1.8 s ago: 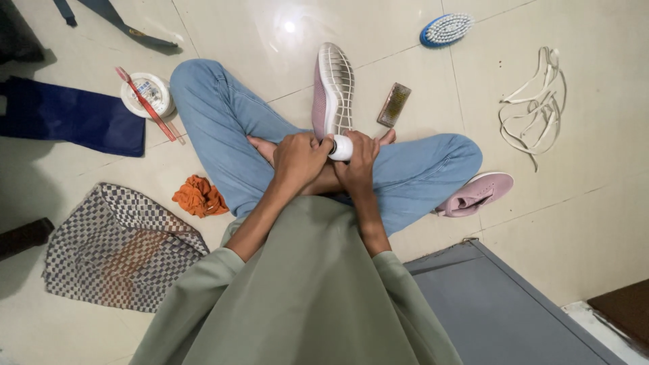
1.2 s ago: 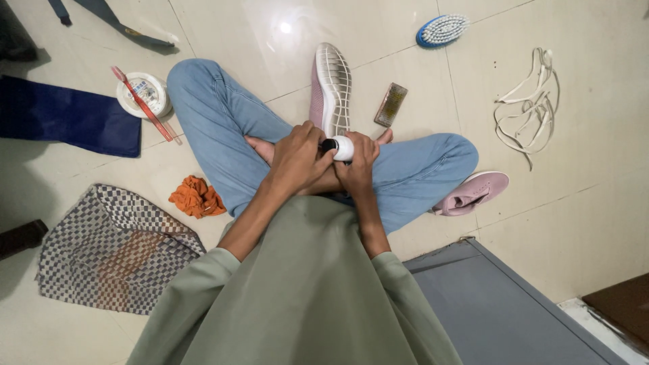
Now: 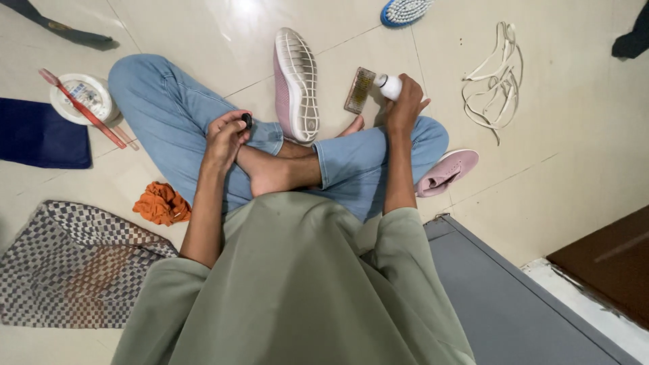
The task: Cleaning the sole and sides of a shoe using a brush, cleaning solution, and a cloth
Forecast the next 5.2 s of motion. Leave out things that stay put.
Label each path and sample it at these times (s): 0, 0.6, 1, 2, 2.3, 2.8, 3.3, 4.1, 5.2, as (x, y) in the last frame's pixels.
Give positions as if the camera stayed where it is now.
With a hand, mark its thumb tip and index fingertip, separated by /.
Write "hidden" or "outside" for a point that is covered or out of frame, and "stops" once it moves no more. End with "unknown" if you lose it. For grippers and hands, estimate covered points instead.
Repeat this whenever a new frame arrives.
white plastic bottle: (389, 87) (383, 87) (381, 88) (379, 88) (379, 88) (379, 88) (382, 87) (332, 128) (299, 159)
black bottle cap: (245, 121) (247, 116) (248, 116) (246, 116) (247, 116) (245, 115) (245, 116) (313, 123) (286, 147)
left hand: (245, 123)/(249, 113) (248, 121)/(251, 111) (248, 121)/(251, 111) (248, 122)/(251, 110) (249, 121)/(252, 110) (247, 121)/(251, 109) (247, 120)/(251, 111) (324, 137)/(319, 116) (292, 163)/(297, 141)
right hand: (387, 104)/(403, 77) (385, 101)/(393, 76) (383, 101)/(391, 76) (382, 99)/(390, 77) (382, 100)/(390, 76) (382, 102)/(391, 76) (379, 102)/(392, 75) (321, 133)/(343, 112) (289, 177)/(295, 132)

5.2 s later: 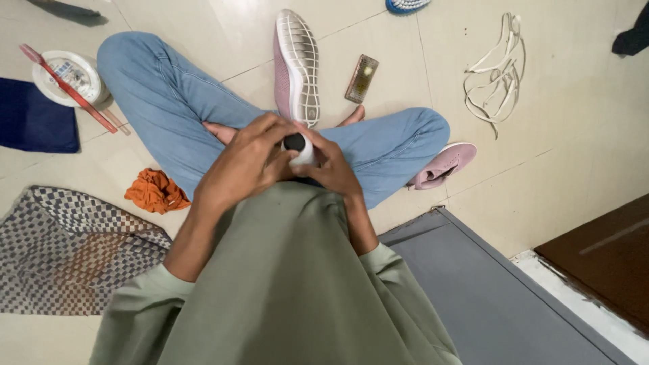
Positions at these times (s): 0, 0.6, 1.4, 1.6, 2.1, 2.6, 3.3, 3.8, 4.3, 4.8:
white plastic bottle: (301, 152) (340, 207) (421, 74) stops
black bottle cap: (294, 143) (325, 193) (441, 71) stops
wooden rectangular brush: (361, 79) (361, 79) (361, 79) (361, 79) (359, 79) (358, 77) (328, 65) (312, 46) (306, 50) (294, 65)
pink sneaker with white sole: (297, 70) (297, 70) (297, 70) (297, 70) (297, 70) (297, 70) (297, 76) (296, 71) (289, 67) (286, 61)
left hand: (295, 157)/(301, 134) (326, 206)/(340, 174) (144, 145)/(130, 137) (184, 203)/(150, 195) (164, 188)/(159, 194) (146, 142)/(137, 134) (273, 76)/(268, 82) (275, 69)/(277, 70) (316, 123)/(287, 82) (290, 84)/(266, 67)
right hand: (289, 170)/(296, 124) (350, 179)/(315, 174) (423, 73)/(452, 73) (416, 75)/(450, 76) (336, 96)/(374, 92) (345, 88)/(366, 84) (318, 87)/(341, 70) (310, 70)/(323, 35) (305, 62)/(314, 34) (292, 82)/(300, 50)

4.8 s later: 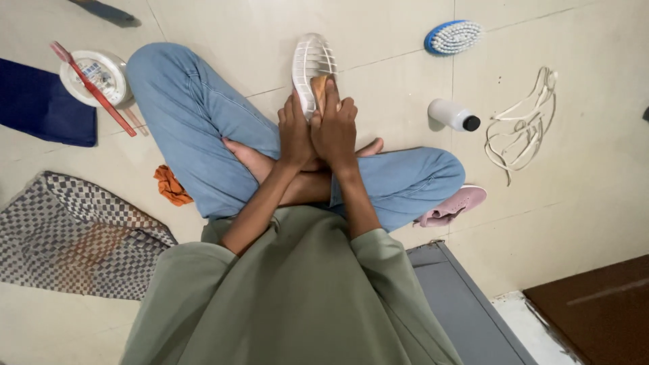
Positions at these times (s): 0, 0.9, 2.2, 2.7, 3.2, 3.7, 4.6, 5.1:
wooden rectangular brush: (323, 96) (322, 105) (325, 45) (319, 102) (326, 42) (329, 91) (329, 84) (327, 76)
left hand: (315, 111)/(294, 90) (317, 118)/(290, 88) (322, 139)/(290, 86) (314, 113)/(292, 86) (322, 138)/(287, 83) (315, 137)/(291, 82) (322, 143)/(293, 81) (328, 133)/(292, 81)
right hand: (318, 109)/(332, 80) (311, 113)/(330, 91) (313, 49)/(328, 35) (308, 106)/(323, 89) (315, 50)/(329, 33) (318, 96)/(335, 80) (318, 90)/(334, 71) (317, 83)/(332, 61)

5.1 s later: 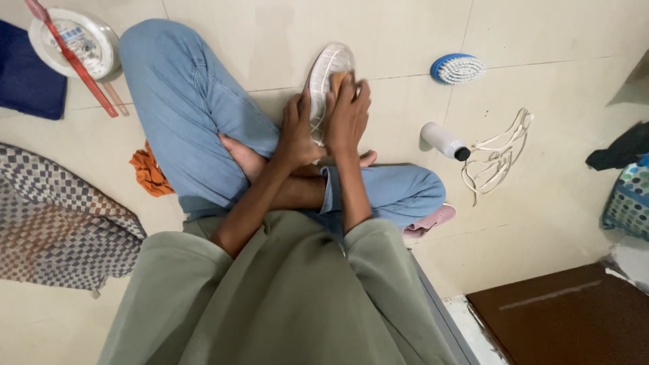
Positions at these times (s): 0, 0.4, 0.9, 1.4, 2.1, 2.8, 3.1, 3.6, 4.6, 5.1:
wooden rectangular brush: (342, 87) (335, 81) (339, 104) (346, 55) (342, 88) (341, 112) (353, 64) (343, 119) (351, 110) (352, 67)
left hand: (333, 144)/(306, 87) (334, 142)/(306, 86) (316, 147)/(308, 85) (325, 151)/(307, 86) (326, 150)/(308, 87) (320, 146)/(310, 86) (328, 154)/(310, 87) (319, 147)/(310, 86) (329, 148)/(312, 86) (326, 151)/(311, 88)
right hand: (331, 93)/(350, 73) (329, 89)/(341, 68) (328, 107)/(346, 91) (333, 64)/(351, 47) (330, 94)/(346, 81) (328, 113)/(347, 105) (339, 62)/(358, 57) (330, 117)/(348, 108) (340, 113)/(355, 102) (341, 72)/(357, 57)

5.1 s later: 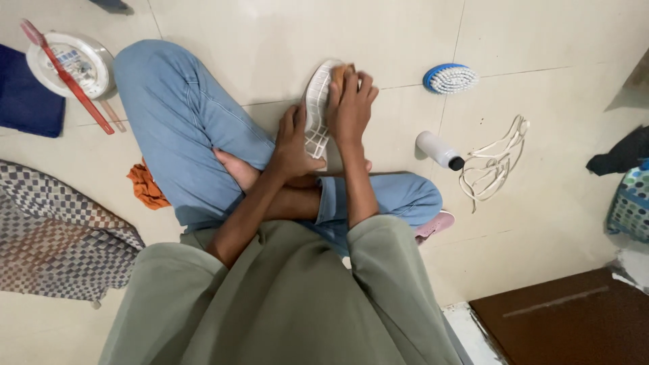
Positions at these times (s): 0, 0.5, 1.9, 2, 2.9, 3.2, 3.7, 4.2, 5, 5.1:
wooden rectangular brush: (343, 80) (333, 98) (334, 115) (331, 129) (340, 128) (346, 82) (334, 128) (341, 62) stops
left hand: (319, 162)/(302, 101) (320, 162)/(305, 99) (314, 158)/(305, 101) (308, 157)/(305, 101) (318, 161)/(304, 98) (321, 163)/(303, 100) (315, 161)/(304, 98) (320, 164)/(305, 97) stops
right hand: (332, 85)/(347, 71) (321, 102)/(334, 91) (322, 117)/(337, 105) (320, 129)/(335, 118) (328, 128)/(343, 117) (335, 85)/(349, 76) (324, 126)/(340, 115) (329, 65)/(345, 58) stops

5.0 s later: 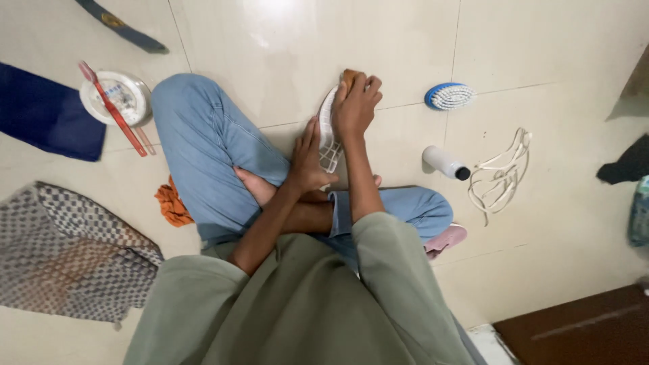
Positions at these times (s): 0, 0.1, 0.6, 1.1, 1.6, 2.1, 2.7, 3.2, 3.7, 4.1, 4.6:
wooden rectangular brush: (352, 84) (354, 84) (349, 126) (352, 110) (350, 113) (348, 135) (355, 90) (353, 127) (360, 130) (366, 114) (353, 148)
right hand: (343, 86)/(356, 84) (343, 88)/(356, 85) (335, 125)/(346, 119) (336, 106)/(350, 94) (338, 111)/(352, 100) (333, 134)/(354, 126) (343, 93)/(357, 80) (342, 126)/(357, 113) (350, 129)/(364, 119) (356, 113)/(371, 104) (347, 147)/(359, 135)

